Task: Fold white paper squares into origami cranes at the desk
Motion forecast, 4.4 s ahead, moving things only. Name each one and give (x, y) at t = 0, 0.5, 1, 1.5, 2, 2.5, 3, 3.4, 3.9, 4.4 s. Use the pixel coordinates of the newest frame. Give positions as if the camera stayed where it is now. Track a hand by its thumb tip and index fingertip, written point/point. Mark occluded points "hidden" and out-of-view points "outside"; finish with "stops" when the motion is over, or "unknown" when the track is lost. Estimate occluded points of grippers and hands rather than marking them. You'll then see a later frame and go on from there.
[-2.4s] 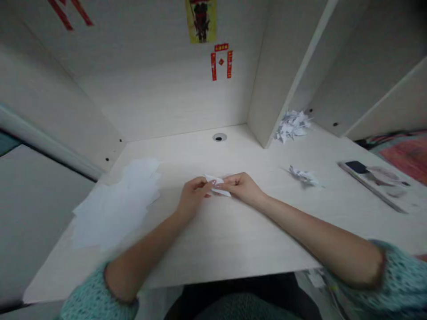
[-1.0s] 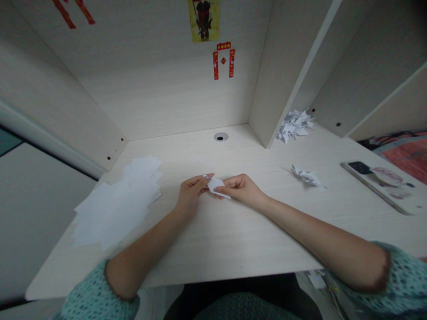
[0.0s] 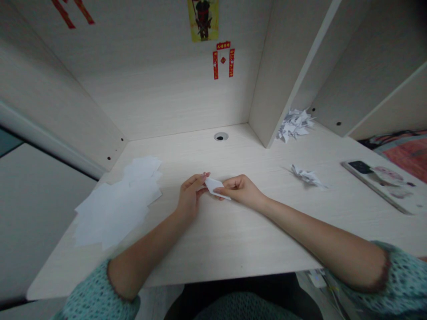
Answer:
partly folded white paper crane: (216, 186) (217, 183) (212, 182) (208, 181) (212, 175) (206, 173) (213, 178) stops
left hand: (207, 177)/(209, 181) (204, 171)/(210, 171) (210, 177)/(211, 187) (203, 172)/(206, 182) (214, 178)/(217, 178) (210, 175)/(216, 176) (212, 177)/(216, 185) (212, 177)/(215, 183) (211, 176)/(214, 179) (211, 177)/(215, 186)
right hand: (216, 191)/(218, 198) (218, 186)/(221, 196) (216, 189)/(215, 192) (216, 191)/(217, 196) (225, 182)/(220, 178) (219, 189)/(220, 181) (218, 192)/(215, 179) (221, 183)/(222, 181) (222, 182)/(218, 180) (226, 186)/(211, 191)

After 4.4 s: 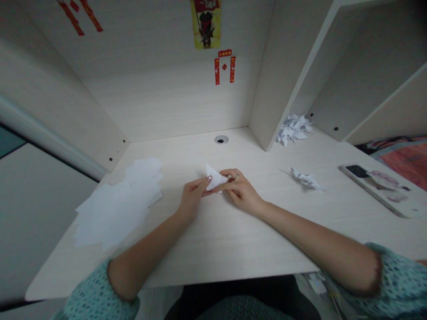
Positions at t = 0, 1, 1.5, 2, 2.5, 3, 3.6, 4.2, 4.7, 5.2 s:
left hand: (212, 179)/(216, 188) (213, 181)/(212, 169) (214, 183)/(212, 169) (214, 184)/(212, 169) (214, 184)/(213, 170) (217, 189)/(215, 173) (215, 186)/(214, 173) (213, 182)/(214, 173) (214, 185)/(214, 173) (215, 185)/(216, 174)
right hand: (227, 188)/(212, 192) (227, 189)/(218, 187) (225, 190)/(221, 188) (229, 187)/(221, 186) (226, 188)/(222, 187) (227, 188)/(222, 189) (228, 187)/(221, 187) (226, 192)/(218, 188) (226, 188)/(222, 187) (226, 188)/(221, 191)

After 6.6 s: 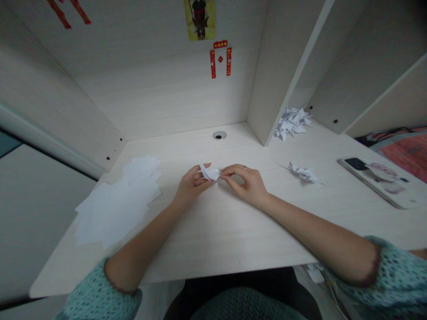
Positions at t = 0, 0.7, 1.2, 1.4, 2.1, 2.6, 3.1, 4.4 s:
left hand: (215, 182)/(209, 165) (216, 186)/(215, 169) (218, 188)/(218, 173) (218, 188)/(219, 174) (212, 181)/(202, 159) (214, 184)/(205, 161) (218, 185)/(211, 164) (212, 183)/(214, 168)
right hand: (224, 178)/(221, 176) (227, 178)/(222, 176) (229, 173)/(226, 173) (230, 172)/(229, 171) (232, 173)/(221, 166) (221, 182)/(215, 169) (221, 182)/(217, 173) (224, 183)/(214, 174)

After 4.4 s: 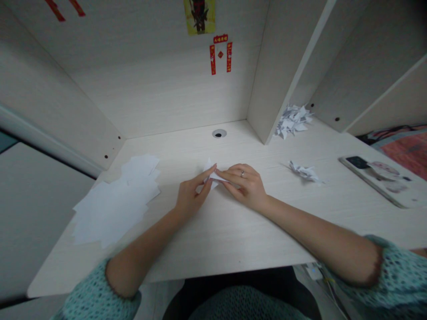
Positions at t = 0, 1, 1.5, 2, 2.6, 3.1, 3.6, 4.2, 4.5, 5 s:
left hand: (211, 182)/(213, 167) (208, 179)/(207, 163) (210, 182)/(211, 164) (207, 183)/(212, 168) (210, 184)/(212, 164) (223, 193)/(219, 168) (218, 190)/(222, 175) (218, 190)/(224, 175) (218, 191)/(223, 178) (217, 194)/(226, 183)
right hand: (224, 182)/(214, 173) (222, 187)/(209, 175) (221, 183)/(212, 174) (218, 185)/(216, 161) (218, 184)/(216, 177) (223, 180)/(220, 183) (219, 181)/(219, 186) (218, 182)/(222, 189) (218, 182)/(226, 190) (218, 184)/(222, 191)

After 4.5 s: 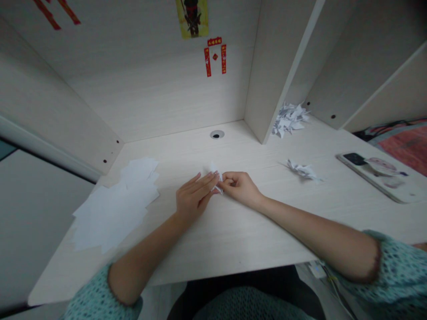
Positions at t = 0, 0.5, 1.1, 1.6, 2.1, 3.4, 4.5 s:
left hand: (216, 192)/(221, 179) (216, 195)/(224, 185) (216, 192)/(215, 180) (211, 191)/(217, 186) (213, 193)/(220, 187) (211, 180)/(211, 181) (215, 185)/(218, 179)
right hand: (216, 184)/(225, 191) (216, 185)/(221, 192) (215, 184)/(222, 191) (215, 184)/(221, 191) (217, 183)/(222, 190) (216, 184)/(215, 179) (219, 181)/(219, 178)

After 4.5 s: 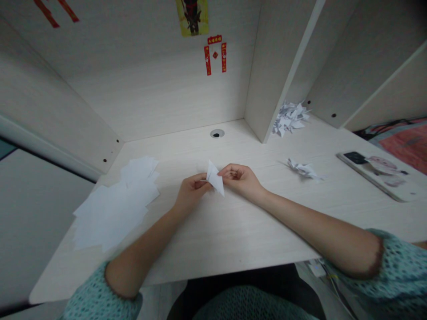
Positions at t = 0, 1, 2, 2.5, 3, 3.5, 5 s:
left hand: (215, 184)/(218, 178) (215, 181)/(215, 169) (213, 182)/(212, 165) (214, 182)/(213, 165) (216, 185)/(215, 167) (216, 184)/(213, 167) (212, 180)/(211, 174)
right hand: (219, 180)/(219, 177) (220, 178)/(217, 176) (220, 178)/(212, 171) (221, 180)/(213, 175) (220, 183)/(209, 181) (219, 184)/(209, 182) (218, 177)/(219, 173)

